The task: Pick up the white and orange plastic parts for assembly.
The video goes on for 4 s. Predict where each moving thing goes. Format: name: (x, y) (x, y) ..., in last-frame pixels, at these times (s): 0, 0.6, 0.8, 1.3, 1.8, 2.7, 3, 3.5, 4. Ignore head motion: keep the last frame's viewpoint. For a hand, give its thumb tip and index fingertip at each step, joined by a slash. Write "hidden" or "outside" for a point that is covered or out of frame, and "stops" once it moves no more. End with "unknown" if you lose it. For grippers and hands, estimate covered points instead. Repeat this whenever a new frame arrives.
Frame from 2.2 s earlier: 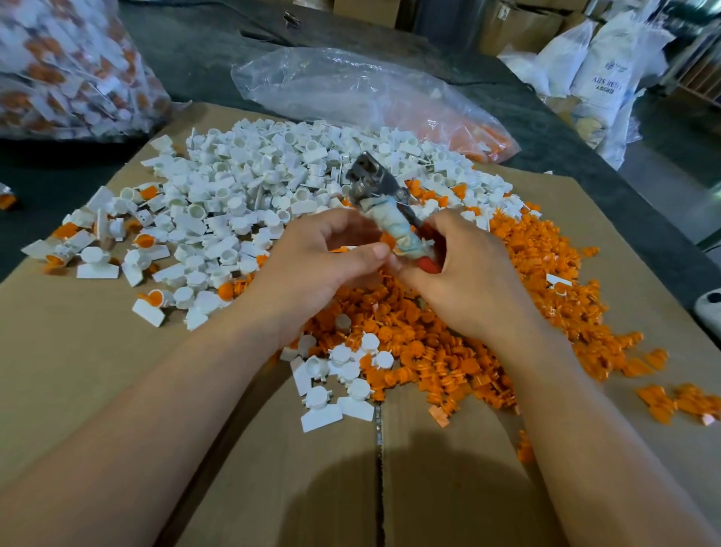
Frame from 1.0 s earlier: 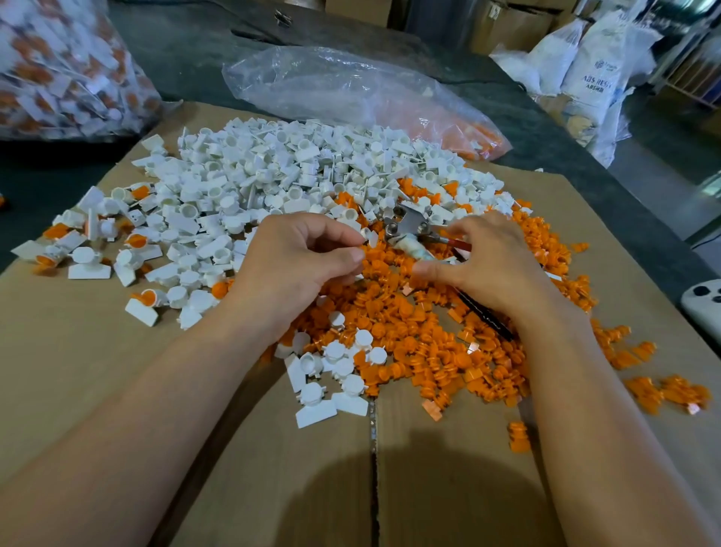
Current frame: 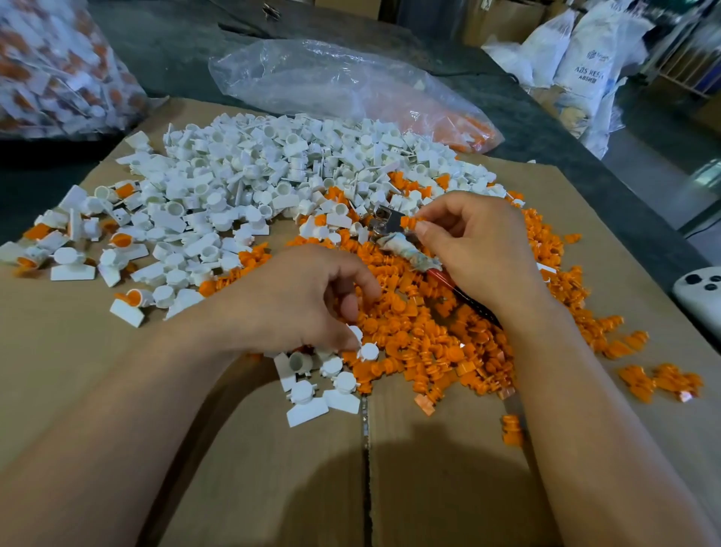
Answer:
small orange plastic cap: (408, 223) (401, 225) (394, 229) (376, 239) (371, 240) (366, 251) (362, 248) (372, 245) hidden
white plastic tabbed socket: (354, 334) (370, 300) (346, 235) (352, 243) (358, 245) (357, 248) (353, 248) (369, 242) (346, 227)
left hand: (365, 345)/(385, 300) (379, 292)/(375, 288) (341, 230)/(352, 218) (354, 240)/(362, 228) (356, 244)/(361, 234) (352, 250)/(358, 238) (354, 249)/(359, 240) (366, 244)/(374, 241) (356, 236)/(368, 233)
right hand: (409, 220)/(407, 217) (402, 220)/(402, 224) (399, 209)/(407, 213) (365, 240)/(375, 250) (363, 241)/(373, 255) (364, 251)/(365, 261) (359, 248)/(365, 261) (368, 244)/(378, 254) (354, 241)/(350, 212)

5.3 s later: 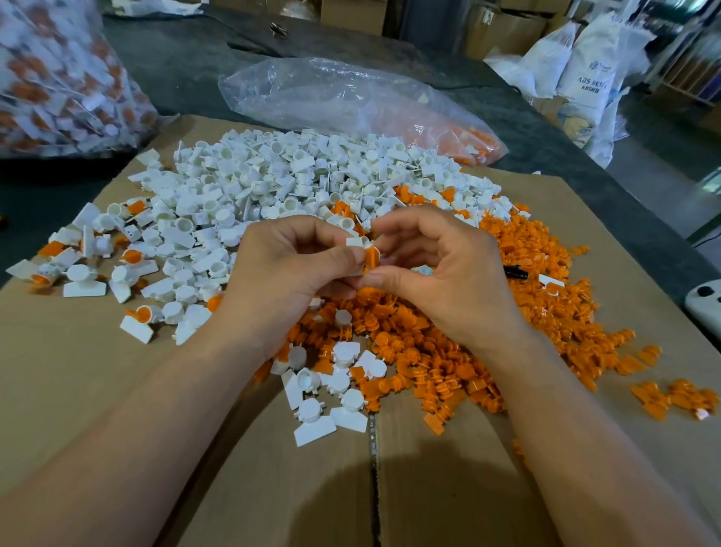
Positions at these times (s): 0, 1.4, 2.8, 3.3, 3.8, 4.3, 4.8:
right hand: (355, 277)/(371, 218) (356, 277)/(364, 238) (362, 266)/(359, 243) (363, 268)/(363, 236) (364, 267)/(363, 243) (365, 268)/(364, 246) (426, 232)/(435, 208)

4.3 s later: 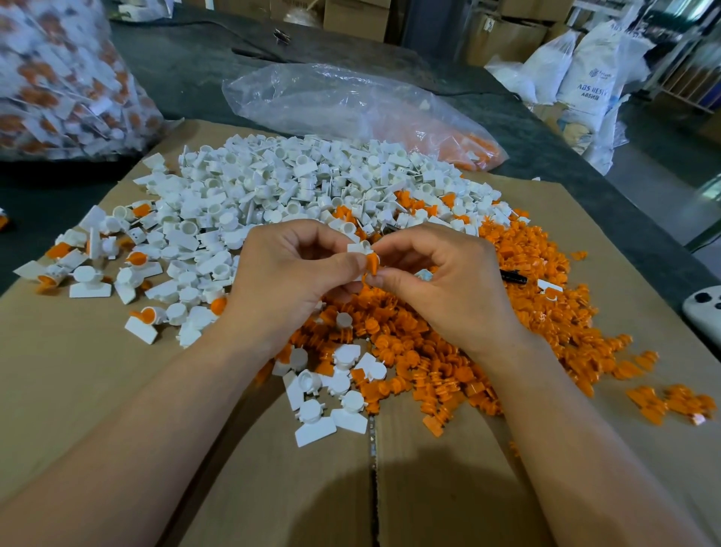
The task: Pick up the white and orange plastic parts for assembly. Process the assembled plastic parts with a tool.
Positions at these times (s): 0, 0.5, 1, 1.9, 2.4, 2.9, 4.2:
cloth-wrapped pliers with red and black handles: (424, 273) (424, 273) (428, 275) (481, 211) (419, 237) (393, 255) (384, 265)
small orange plastic cap: (373, 263) (362, 253) (362, 253) (352, 236) (324, 204) (323, 201) (314, 215)
white plastic tabbed socket: (358, 249) (349, 243) (350, 243) (337, 229) (308, 206) (305, 202) (299, 213)
left hand: (367, 258)/(364, 260) (354, 253)/(350, 255) (355, 254)/(349, 256) (347, 240)/(339, 239) (321, 209)/(312, 209) (315, 207)/(312, 206) (314, 215)/(311, 221)
right hand: (366, 273)/(365, 251) (426, 238)/(435, 215) (421, 314)/(445, 244) (464, 227)/(471, 223) (397, 248)/(415, 222) (371, 268)/(386, 243) (367, 284)/(380, 272)

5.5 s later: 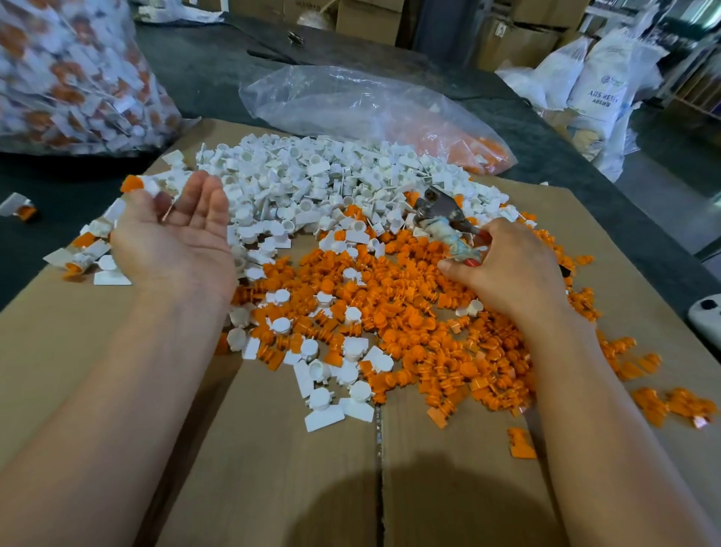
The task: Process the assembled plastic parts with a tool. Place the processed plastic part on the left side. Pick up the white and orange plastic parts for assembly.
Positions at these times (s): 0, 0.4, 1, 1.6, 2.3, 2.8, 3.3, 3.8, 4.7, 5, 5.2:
cloth-wrapped pliers with red and black handles: (462, 244) (464, 249) (456, 256) (457, 259) (502, 270) stops
small orange plastic cap: (132, 185) (130, 211) (127, 250) stops
white plastic tabbed socket: (149, 186) (145, 209) (140, 244) stops
white plastic tabbed socket: hidden hidden hidden (345, 273) (369, 259) (368, 266) (362, 265) (359, 256) (370, 263) stops
small orange plastic cap: hidden hidden hidden hidden hidden hidden (394, 256) (388, 241) (381, 264) stops
left hand: (145, 187)/(169, 193) (267, 201)/(270, 195) (333, 299)/(350, 271) (346, 255)/(343, 247) (370, 256)/(366, 238) (383, 244)/(388, 246) (372, 243)/(372, 257) (365, 259)/(362, 251) (375, 277)/(371, 271) (373, 271)/(374, 267) (372, 272)/(375, 267)
right hand: (435, 257)/(477, 234) (438, 265)/(486, 238) (427, 273)/(474, 245) (424, 272)/(469, 243) (365, 264)/(358, 220) (360, 267)/(361, 248) (366, 260)/(384, 241) (388, 238)/(388, 234) (377, 261)/(391, 274) (375, 261)/(389, 287) (375, 260)/(390, 285)

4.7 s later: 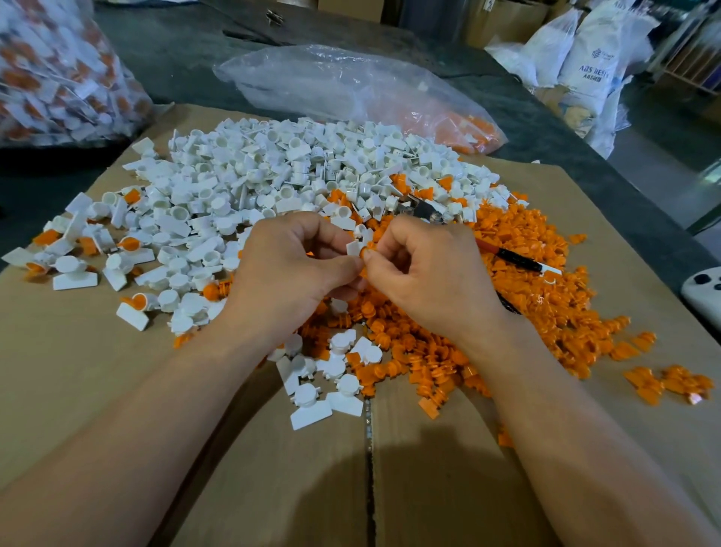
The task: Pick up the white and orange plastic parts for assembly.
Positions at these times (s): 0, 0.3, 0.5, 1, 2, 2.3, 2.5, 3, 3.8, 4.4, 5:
white plastic tabbed socket: (354, 249) (353, 249) (354, 250) (354, 249) (340, 231) (340, 234) (341, 236) (337, 231) (343, 232) stops
small orange plastic cap: (366, 250) (368, 247) (367, 247) (363, 245) (355, 239) (356, 242) (357, 244) (351, 237) (358, 242) stops
left hand: (361, 264)/(355, 258) (358, 257)/(358, 254) (356, 259)/(358, 254) (358, 261)/(359, 254) (350, 247)/(343, 239) (350, 249)/(347, 242) (351, 248)/(349, 244) (347, 244)/(340, 242) (354, 247)/(347, 244) stops
right hand: (362, 247)/(377, 261) (359, 247)/(375, 274) (359, 247)/(376, 272) (359, 248)/(368, 268) (349, 253)/(348, 195) (355, 249)/(348, 205) (354, 248)/(348, 208) (357, 253)/(356, 192) (348, 255)/(353, 200) (345, 257)/(367, 218) (345, 259)/(347, 206)

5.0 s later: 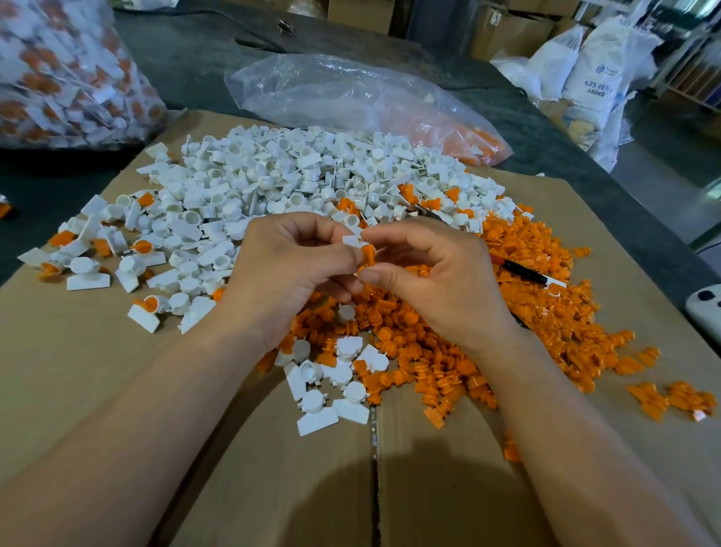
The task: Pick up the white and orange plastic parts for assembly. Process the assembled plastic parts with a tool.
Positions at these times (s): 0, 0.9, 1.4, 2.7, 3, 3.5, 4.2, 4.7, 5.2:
cloth-wrapped pliers with red and black handles: (497, 259) (497, 259) (497, 259) (497, 259) (497, 259) (457, 253) (464, 186) (394, 223) (385, 233)
white plastic tabbed socket: (355, 242) (353, 243) (354, 243) (350, 243) (344, 237) (342, 241) (322, 213) (296, 197) (295, 195)
small orange plastic cap: (368, 254) (368, 254) (369, 254) (365, 250) (358, 244) (356, 249) (337, 213) (313, 194) (312, 192)
left hand: (362, 259)/(359, 254) (362, 259)/(358, 253) (361, 258)/(360, 254) (363, 260)/(357, 250) (356, 250)/(347, 244) (350, 252)/(344, 246) (336, 218)/(326, 215) (312, 198)/(303, 198) (311, 198)/(303, 195)
right hand: (355, 268)/(359, 216) (355, 269)/(355, 231) (356, 270)/(360, 232) (415, 242)/(422, 205) (441, 291)/(460, 238) (443, 303)/(474, 232) (448, 213)/(469, 182) (377, 258)/(389, 202) (373, 263)/(385, 212)

